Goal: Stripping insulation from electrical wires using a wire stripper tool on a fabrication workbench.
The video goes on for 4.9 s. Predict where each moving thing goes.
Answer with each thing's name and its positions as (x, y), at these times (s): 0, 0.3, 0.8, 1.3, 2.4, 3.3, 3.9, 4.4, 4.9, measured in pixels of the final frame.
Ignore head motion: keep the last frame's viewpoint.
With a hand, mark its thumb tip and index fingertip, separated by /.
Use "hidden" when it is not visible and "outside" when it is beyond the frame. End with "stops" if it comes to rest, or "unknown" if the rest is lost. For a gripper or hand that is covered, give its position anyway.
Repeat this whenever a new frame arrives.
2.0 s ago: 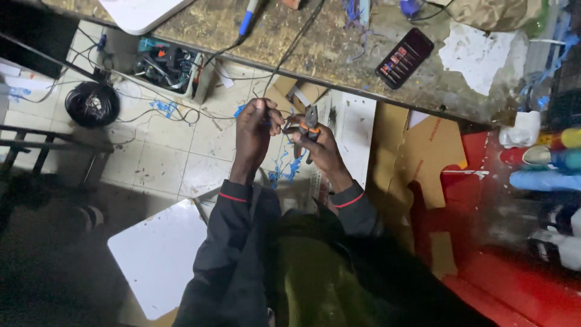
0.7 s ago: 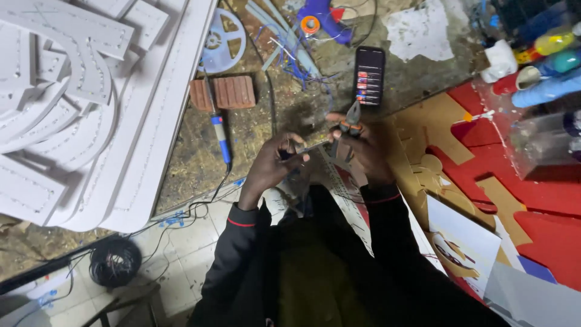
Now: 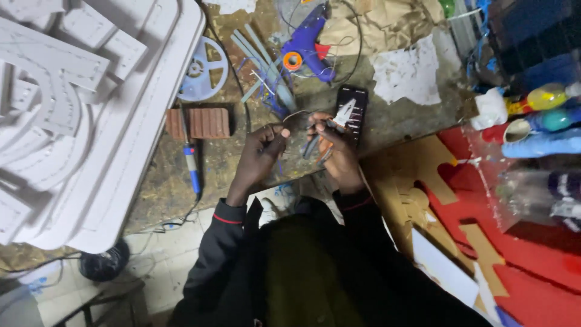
orange-handled pliers: (330, 130) (320, 119) (307, 123) (287, 124) (306, 108) (300, 111) (302, 84) (312, 91) (309, 116)
short blue wire: (297, 113) (290, 109) (268, 125) (246, 127) (243, 120) hidden hidden hidden hidden
left hand: (290, 129)/(278, 151) (285, 98)/(292, 119) (248, 94)/(255, 96) (237, 101)/(242, 95) (256, 116)/(239, 88) (241, 52)/(254, 62) (238, 46)/(239, 47) (239, 72)/(242, 61) (254, 72)/(262, 71)
right hand: (316, 127)/(314, 115) (299, 123)/(300, 116) (290, 134)/(288, 132) (272, 132)/(272, 126) (288, 107)/(293, 102) (284, 107)/(284, 102) (290, 73)/(289, 65) (295, 90)/(306, 66) (294, 111)/(298, 91)

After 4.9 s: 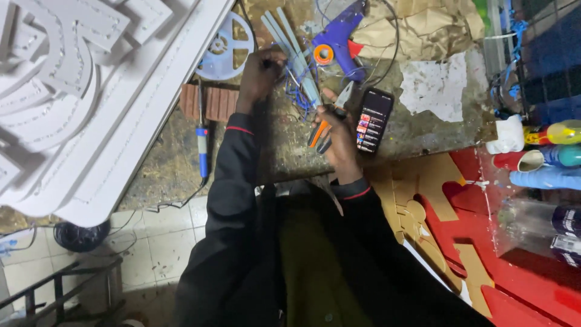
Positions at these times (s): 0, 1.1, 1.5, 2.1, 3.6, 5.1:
orange-handled pliers: (332, 116) (327, 114) (293, 110) (287, 104) (263, 130) (294, 95)
short blue wire: (289, 77) (281, 56) (264, 50) (246, 75) (245, 121) (276, 105)
left hand: (280, 60)/(288, 61) (270, 35)/(273, 35) (239, 29)/(248, 30) (236, 62)/(240, 61) (240, 136)/(249, 135) (273, 90)/(277, 84)
right hand: (319, 109)/(324, 89) (320, 108)/(305, 101) (285, 104)/(276, 95) (274, 97)/(271, 88) (269, 124)/(261, 112) (290, 103)/(291, 83)

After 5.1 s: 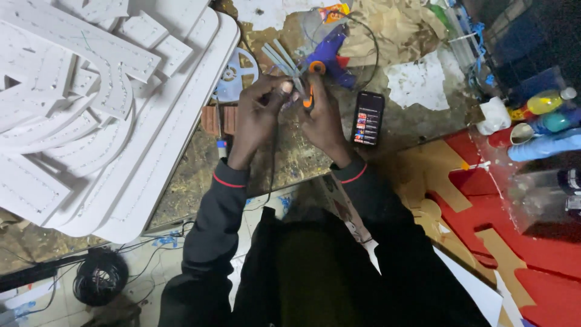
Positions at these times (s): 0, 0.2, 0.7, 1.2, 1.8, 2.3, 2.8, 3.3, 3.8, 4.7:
orange-handled pliers: (304, 94) (313, 93) (319, 96) (286, 94) (307, 119) (292, 94) (285, 88) (277, 90) (288, 91) (274, 103)
short blue wire: (292, 98) (298, 86) (289, 39) (266, 52) (226, 48) (271, 66) (281, 82) (278, 90) (273, 117) (249, 61)
left hand: (289, 85)/(291, 80) (285, 78)/(290, 68) (300, 70)/(305, 67) (253, 68)/(267, 77) (227, 70)/(238, 74) (254, 79)/(261, 87) (265, 89)/(269, 97) (259, 97)/(260, 106) (261, 104)/(265, 93) (256, 76)/(268, 78)
right hand: (302, 102)/(301, 83) (302, 108)/(302, 96) (302, 114)/(299, 97) (277, 101)/(275, 93) (308, 102)/(304, 97) (274, 113)/(278, 87) (287, 90)/(282, 67) (274, 97)/(270, 74) (276, 107)/(277, 98) (256, 119)/(254, 107)

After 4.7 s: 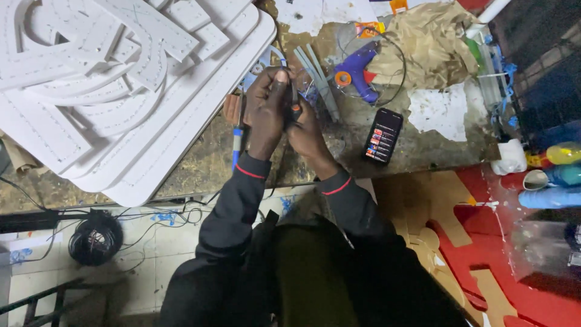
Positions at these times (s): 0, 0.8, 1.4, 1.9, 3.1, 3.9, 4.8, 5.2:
orange-handled pliers: (295, 102) (300, 111) (314, 122) (341, 120) (332, 120) (314, 105) (323, 103) (323, 103)
short blue wire: (279, 57) (237, 64) (260, 71) (307, 99) hidden hidden hidden hidden
short blue wire: hidden hidden hidden hidden (311, 92) (281, 65) (300, 75) (316, 62)
left hand: (283, 72)/(294, 77) (242, 73)/(255, 77) (259, 78)/(268, 84) (306, 103)/(306, 116) (295, 66)/(292, 64) (299, 76)/(290, 60) (295, 93)/(300, 90) (317, 101)/(319, 99)
right hand: (275, 114)/(275, 102) (282, 106)/(282, 110) (300, 127)/(309, 106) (334, 108)/(331, 113) (322, 128)/(317, 105) (298, 101)/(300, 103) (312, 95)/(314, 79) (301, 103)/(319, 78)

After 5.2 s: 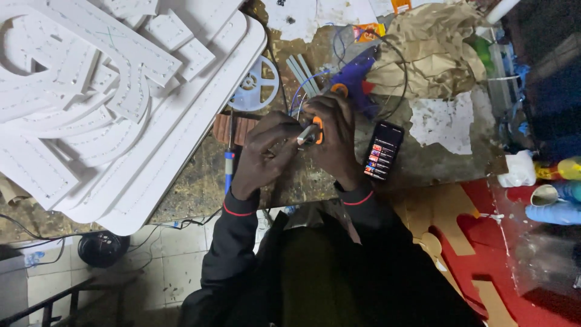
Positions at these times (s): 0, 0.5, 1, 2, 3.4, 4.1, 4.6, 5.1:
orange-handled pliers: (311, 133) (308, 133) (306, 122) (305, 132) (290, 126) (290, 127) (293, 112) (313, 125)
short blue wire: (302, 88) (299, 92) (291, 117) (224, 74) (254, 89) (256, 88) (235, 60) (237, 71)
left hand: (303, 137)/(304, 135) (295, 136)/(302, 133) (282, 117)/(287, 126) (235, 89)/(244, 91) (255, 117)/(271, 129) (258, 120)/(273, 130) (265, 88)/(276, 93) (250, 91)/(261, 92)
right hand: (288, 133)/(306, 106) (301, 118)/(301, 115) (291, 121)/(293, 115) (297, 118)/(306, 118) (274, 114)/(288, 106) (287, 114)/(288, 107) (279, 111)/(287, 110) (309, 105)/(311, 110)

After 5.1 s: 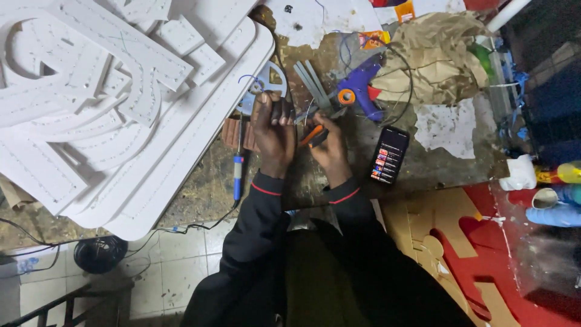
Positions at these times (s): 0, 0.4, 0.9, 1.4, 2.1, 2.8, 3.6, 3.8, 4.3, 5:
orange-handled pliers: (320, 130) (318, 129) (321, 110) (316, 107) (313, 107) (314, 133) (302, 120) (300, 123) (290, 117) (313, 117)
short blue wire: (251, 77) (270, 63) (302, 101) hidden hidden hidden hidden hidden hidden hidden
short blue wire: hidden hidden hidden hidden (298, 111) (307, 95) (281, 80) (278, 83) (255, 77) (238, 95)
left hand: (266, 97)/(276, 98) (286, 93)/(295, 96) (291, 122)/(296, 119) (291, 133)/(288, 128) (283, 119)/(285, 113) (310, 112)/(316, 109) (285, 102)/(293, 100) (279, 105)/(290, 104) (274, 92)/(288, 92) (255, 107)/(266, 107)
right hand: (317, 111)/(319, 115) (304, 135)/(306, 122) (323, 128)/(319, 94) (315, 119)/(317, 89) (307, 122)/(314, 104) (297, 136)/(298, 130) (289, 131)/(289, 107) (286, 134)/(289, 123) (279, 127)/(279, 109) (294, 117)/(305, 109)

